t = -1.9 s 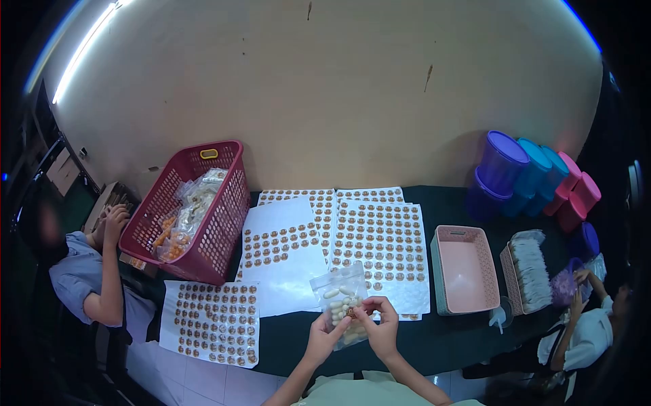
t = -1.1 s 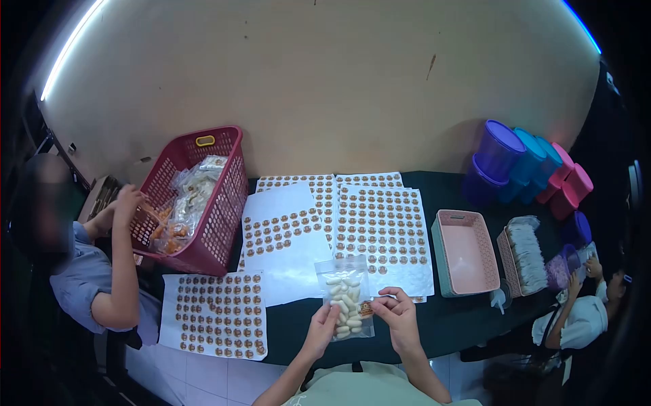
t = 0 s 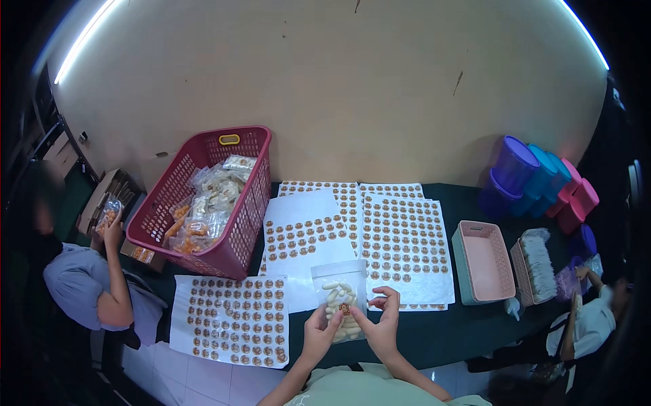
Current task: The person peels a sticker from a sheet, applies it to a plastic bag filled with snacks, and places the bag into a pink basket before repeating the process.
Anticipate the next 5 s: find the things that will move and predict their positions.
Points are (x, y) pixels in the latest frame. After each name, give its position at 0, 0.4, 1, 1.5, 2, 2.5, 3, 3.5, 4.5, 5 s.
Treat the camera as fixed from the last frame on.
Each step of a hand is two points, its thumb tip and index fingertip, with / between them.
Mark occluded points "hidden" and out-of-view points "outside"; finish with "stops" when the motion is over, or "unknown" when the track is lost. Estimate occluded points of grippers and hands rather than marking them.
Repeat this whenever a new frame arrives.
clear bag of white snacks: (341, 300) (353, 293) (347, 292) (349, 290) (353, 291) (350, 291) (348, 294) (344, 294) (350, 297) (356, 286)
round orange sticker: (344, 309) (355, 302) (351, 297) (351, 296) (354, 299) (352, 298) (352, 301) (347, 302) (352, 302) (356, 293)
left hand: (340, 314)/(339, 302) (350, 313)/(346, 297) (345, 306)/(344, 294) (345, 302)/(347, 293) (350, 296)/(351, 290) (349, 297)/(349, 292) (345, 300)/(344, 295) (339, 303)/(338, 302) (344, 305)/(345, 295) (349, 300)/(347, 297)
right hand: (354, 309)/(370, 297) (356, 298)/(357, 292) (356, 295)/(356, 292) (356, 301)/(357, 291) (356, 297)/(360, 292) (356, 293)/(361, 294) (355, 298)/(356, 293) (346, 309)/(351, 293) (355, 289)/(357, 301) (358, 300)/(357, 294)

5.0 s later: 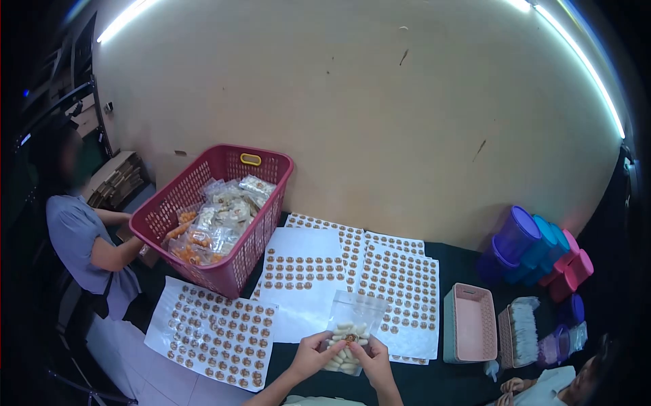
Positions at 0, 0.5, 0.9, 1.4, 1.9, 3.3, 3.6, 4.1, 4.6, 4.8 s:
clear bag of white snacks: (352, 332) (350, 329) (346, 326) (344, 330) (326, 342) (385, 341) (358, 352) (336, 335) (316, 324) (314, 343)
round orange sticker: (351, 338) (348, 333) (342, 331) (343, 337) (325, 346) hidden hidden hidden hidden hidden
left hand: (344, 344)/(341, 340) (341, 341)/(338, 335) (334, 330)/(337, 331) (337, 329)/(332, 339) (310, 316)/(318, 315) (371, 347)/(377, 339) (352, 346)/(355, 345) (326, 323)/(326, 325) (300, 308)/(305, 316) (300, 309)/(310, 316)
right hand: (352, 345)/(351, 338) (346, 329)/(345, 329) (346, 324)/(343, 324) (352, 324)/(342, 327) (333, 350)/(335, 341) (390, 338)/(402, 333) (363, 353)/(370, 353) (351, 349)/(357, 351) (353, 345)/(354, 344) (340, 350)/(335, 344)

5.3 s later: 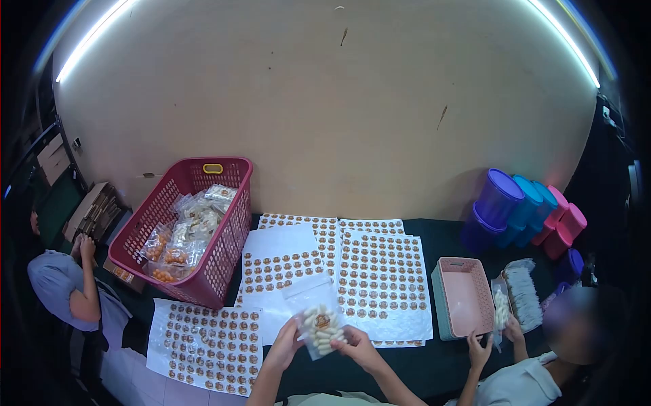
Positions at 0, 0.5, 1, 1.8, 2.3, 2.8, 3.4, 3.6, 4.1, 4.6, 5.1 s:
clear bag of white snacks: (316, 318) (285, 289) hidden hidden hidden hidden hidden hidden hidden hidden hidden
clear bag of white snacks: (500, 308) (500, 308) (500, 308) (455, 312) (474, 291) (323, 338) (259, 332) (256, 334) (266, 338) (282, 332) (300, 331)
round orange sticker: (322, 321) (283, 287) hidden hidden hidden hidden hidden hidden hidden hidden hidden
round orange sticker: hidden hidden hidden hidden hidden hidden (383, 314) (380, 316) (377, 316) (356, 313) (320, 332)
left hand: (298, 319)/(310, 315) (286, 315)/(290, 317) (267, 277)/(266, 268) (292, 355)/(292, 352) (292, 355)/(293, 352) (319, 346)/(323, 346) (259, 338)/(261, 336) (257, 339)/(260, 337) (272, 344)/(273, 345) (291, 336)/(287, 330) (309, 336)/(305, 326)
right hand: (333, 343)/(334, 340) (338, 342)/(336, 337) (349, 340)/(346, 342) (455, 324)/(467, 319) (462, 307)/(474, 309) (329, 355)/(336, 343) (384, 320)/(388, 313) (383, 320)/(385, 316) (380, 317)/(384, 317) (361, 314)/(361, 313) (326, 332)/(333, 326)

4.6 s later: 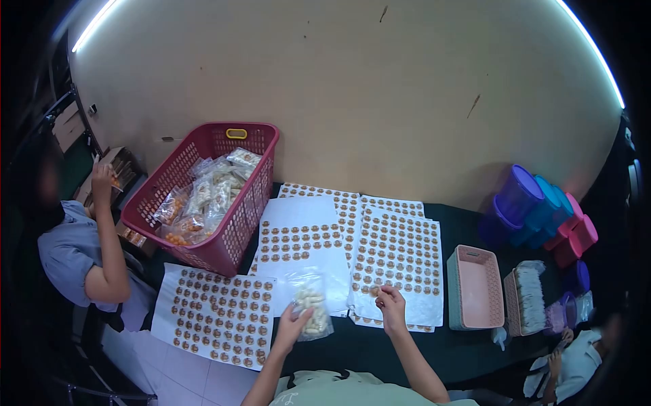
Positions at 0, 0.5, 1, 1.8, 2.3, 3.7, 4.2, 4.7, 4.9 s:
clear bag of white snacks: (308, 303) (331, 301) (331, 304) (339, 306) (337, 309) (333, 307) (341, 302) stops
round orange sticker: (375, 290) (340, 307) (335, 308) (339, 311) (337, 314) (330, 313) (344, 313) (338, 312) (338, 312)
left hand: (308, 309)/(304, 303) (329, 310)/(323, 299) (332, 313)/(326, 301) (337, 316)/(331, 305) (334, 316)/(332, 305) (324, 307)/(327, 303) (338, 321)/(336, 307) (332, 314)/(333, 309) (330, 313)/(333, 308)
right hand: (380, 292)/(380, 291) (347, 306)/(355, 301) (342, 309)/(354, 303) (342, 313)/(351, 296) (340, 313)/(348, 302) (340, 318)/(345, 301) (349, 305)/(356, 293) (343, 318)/(353, 299) (343, 318)/(352, 300)

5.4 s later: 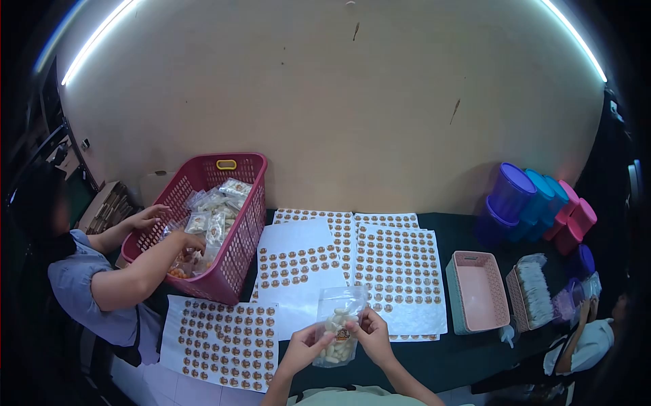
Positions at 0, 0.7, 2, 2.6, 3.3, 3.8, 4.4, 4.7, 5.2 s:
clear bag of white snacks: (339, 326) (336, 332) (330, 334) (301, 333) (326, 340) (311, 337) (343, 314) (286, 270) hidden
round orange sticker: (343, 333) (326, 341) hidden hidden hidden (314, 331) (343, 313) (288, 264) hidden
left hand: (331, 333)/(334, 328) (318, 323)/(318, 323) (322, 329)/(325, 322) (286, 319)/(291, 316) (314, 307)/(321, 314) (311, 307)/(316, 305) (328, 344)/(330, 340) (267, 287)/(273, 285) (267, 288)/(266, 283)
right hand: (347, 326)/(352, 318) (349, 326)/(358, 308) (336, 328)/(345, 315) (316, 344)/(324, 343) (334, 345)/(338, 340) (327, 357)/(322, 353) (349, 346)/(347, 346) (362, 346)/(360, 344) (366, 347)/(366, 348)

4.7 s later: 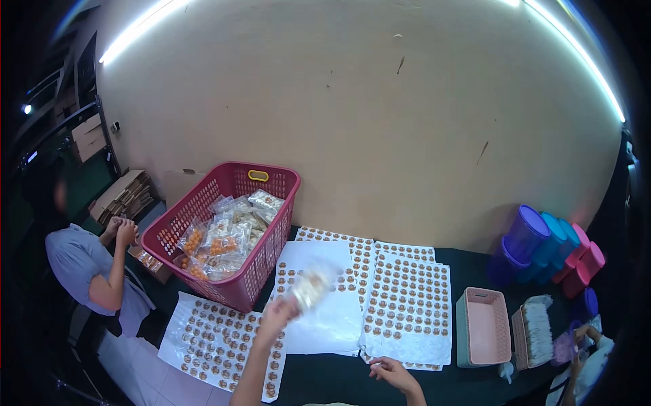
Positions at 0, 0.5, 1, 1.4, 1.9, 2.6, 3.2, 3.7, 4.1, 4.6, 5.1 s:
left hand: (292, 300)/(296, 300) (288, 302)/(287, 296) (290, 314)/(289, 307) (299, 331)/(267, 289) (294, 329)/(270, 296) (279, 325)/(273, 297) (257, 319)/(263, 333) (273, 340)/(280, 353) (317, 378)/(318, 342) (381, 393)/(365, 356) (414, 371)/(406, 353)
right hand: (372, 367)/(370, 365) (375, 368)/(374, 370) (381, 348)/(380, 340) (371, 337)/(405, 301) (379, 339)/(420, 305) (407, 336)/(444, 309) (442, 335)/(441, 352) (472, 360)/(464, 370) (493, 395)/(507, 359) (507, 389)/(515, 354) (447, 390)/(459, 364)

